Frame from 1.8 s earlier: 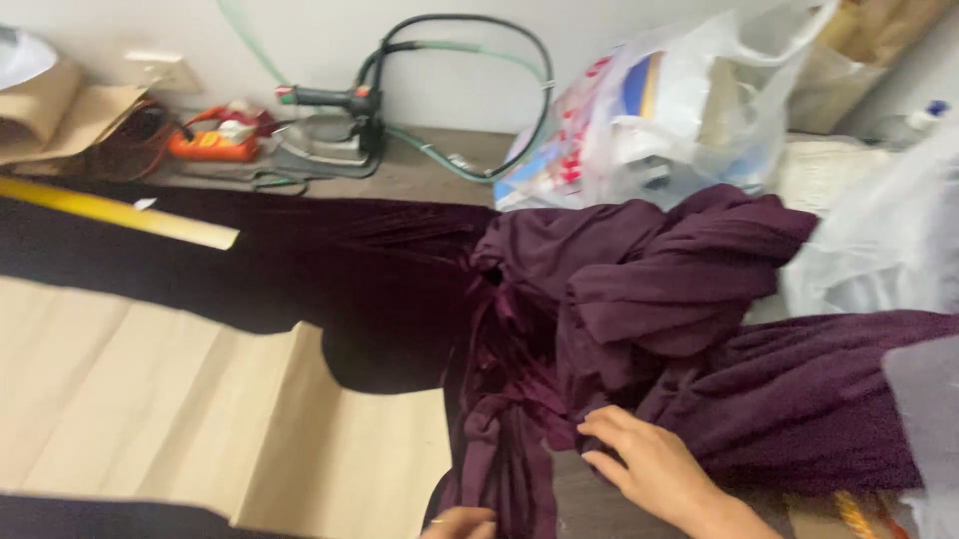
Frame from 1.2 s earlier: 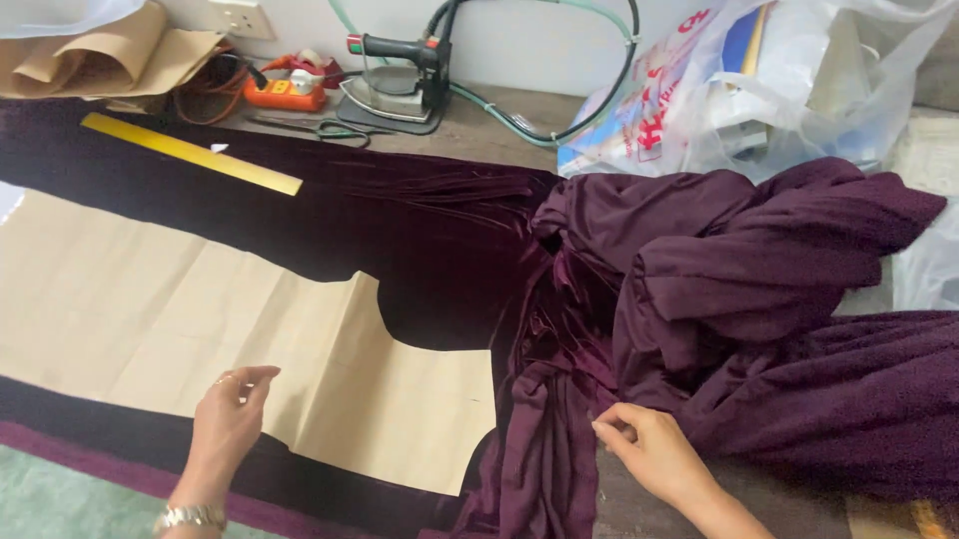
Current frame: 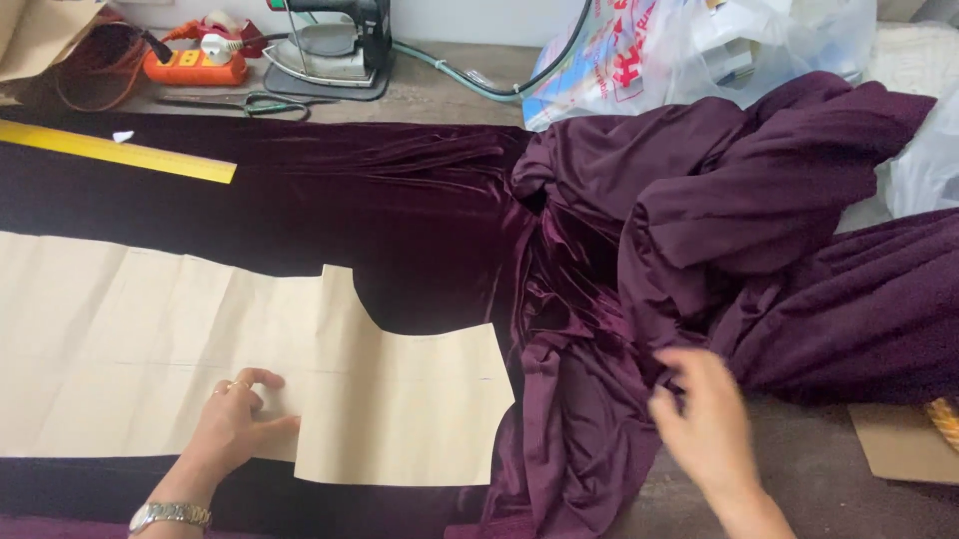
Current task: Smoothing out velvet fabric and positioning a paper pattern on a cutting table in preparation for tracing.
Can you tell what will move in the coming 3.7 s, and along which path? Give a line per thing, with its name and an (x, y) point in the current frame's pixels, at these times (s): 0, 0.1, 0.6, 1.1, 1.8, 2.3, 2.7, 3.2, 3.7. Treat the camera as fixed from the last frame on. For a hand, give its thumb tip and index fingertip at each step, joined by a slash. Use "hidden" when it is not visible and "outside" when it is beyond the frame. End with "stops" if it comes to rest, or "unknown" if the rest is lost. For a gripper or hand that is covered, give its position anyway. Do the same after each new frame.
right hand: (662, 395)/(657, 358) (602, 383)/(574, 331) (687, 375)/(678, 372) (717, 442)/(696, 444) (661, 417)/(687, 436) (737, 497)/(771, 521) (733, 376)/(750, 394) (550, 443)/(549, 415) (560, 407)/(545, 402)

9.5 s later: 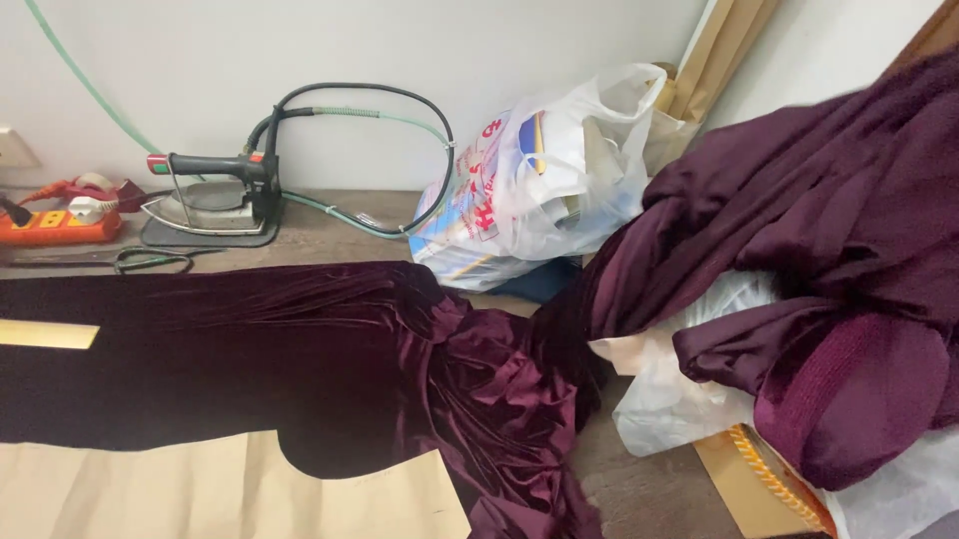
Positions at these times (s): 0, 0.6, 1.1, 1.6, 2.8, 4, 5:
purple velvet fabric: hidden (480, 369) (479, 379) (471, 389) (470, 396) (458, 406) (443, 422)

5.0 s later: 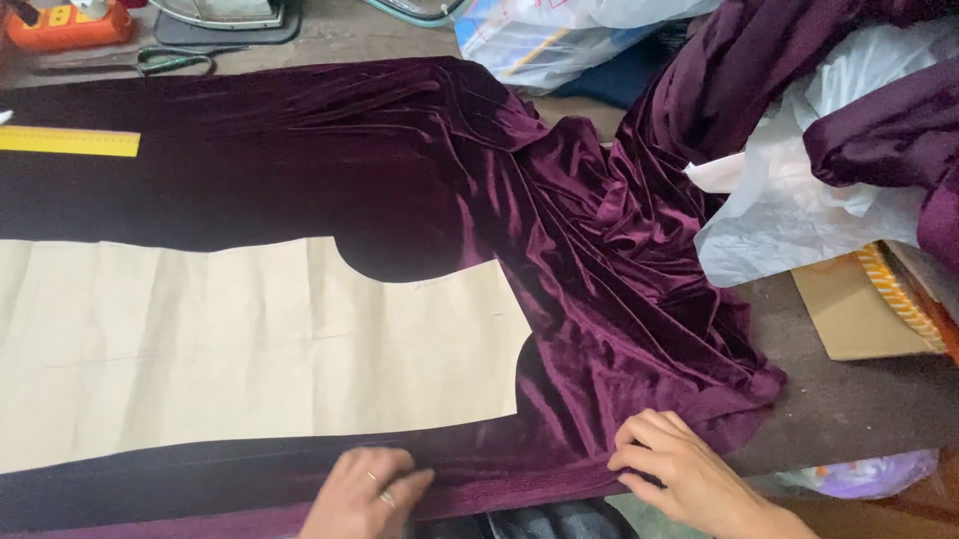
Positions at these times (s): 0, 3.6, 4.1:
purple velvet fabric: (502, 232) (472, 182) (472, 172)
left hand: (425, 481)/(422, 476) (485, 317)/(446, 279) (480, 320)/(447, 275)
right hand: (617, 479)/(615, 472) (535, 155)/(542, 154) (553, 136)/(544, 138)

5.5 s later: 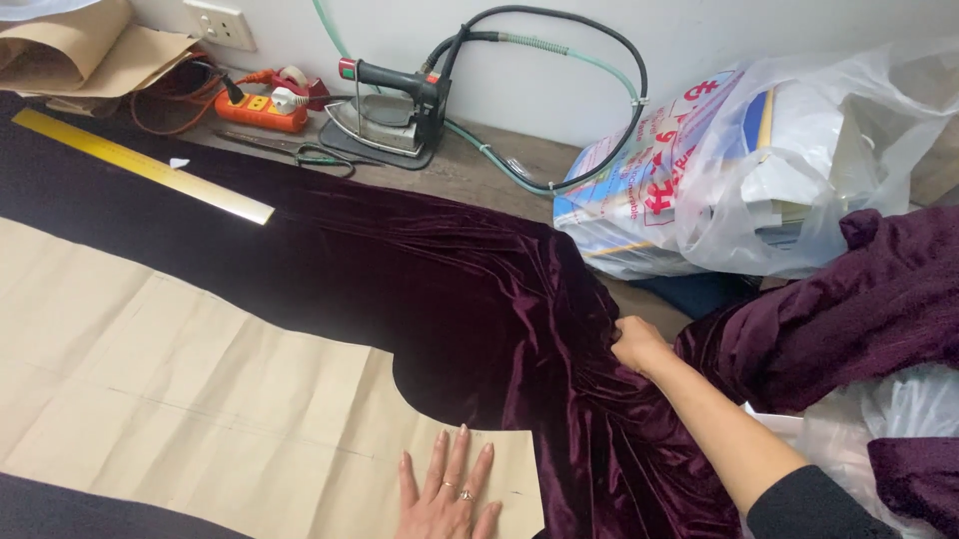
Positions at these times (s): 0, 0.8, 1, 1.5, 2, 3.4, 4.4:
right hand: (616, 346)/(613, 348) (619, 339)/(631, 334) (619, 340)/(626, 348) (628, 321)/(624, 332) (665, 313)/(658, 313) (634, 374)/(627, 377) (629, 386)/(625, 388)

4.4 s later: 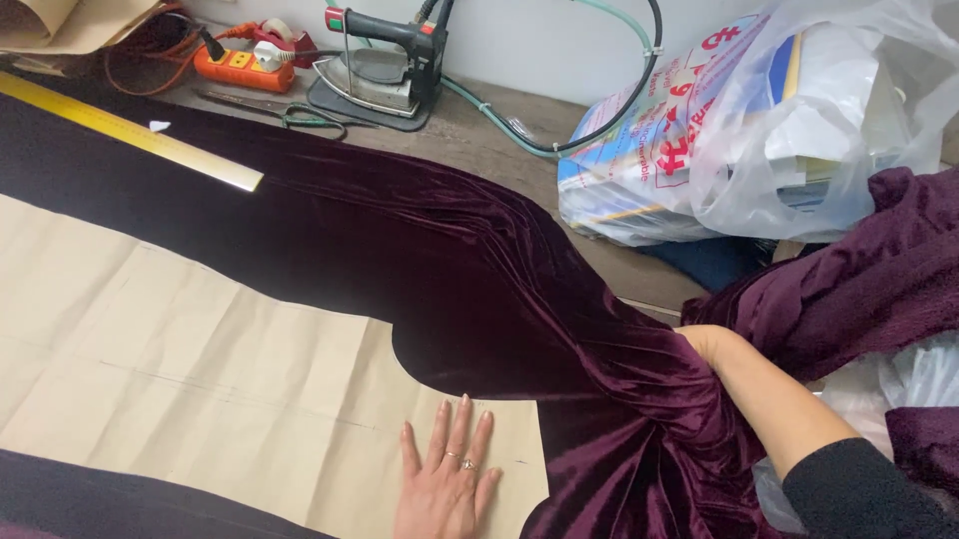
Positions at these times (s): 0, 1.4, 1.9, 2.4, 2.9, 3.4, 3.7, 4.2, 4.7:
purple velvet fabric: (524, 299) (560, 324) (537, 315) (532, 311) (526, 301) stops
left hand: (499, 471)/(489, 413) (517, 477)/(507, 412) (517, 472)/(501, 411) (517, 474)/(500, 408) (520, 469)/(502, 407) (516, 467)/(471, 398) (519, 467)/(472, 398) (524, 465)/(476, 393) (524, 465)/(481, 395)
right hand: (632, 357)/(628, 358) (543, 482)/(547, 429) (570, 295)/(586, 270) (617, 263)/(625, 256) (548, 315)/(559, 262) (493, 391)/(494, 350) (491, 384)/(487, 339) (495, 311)/(501, 275) (442, 345)/(444, 302)

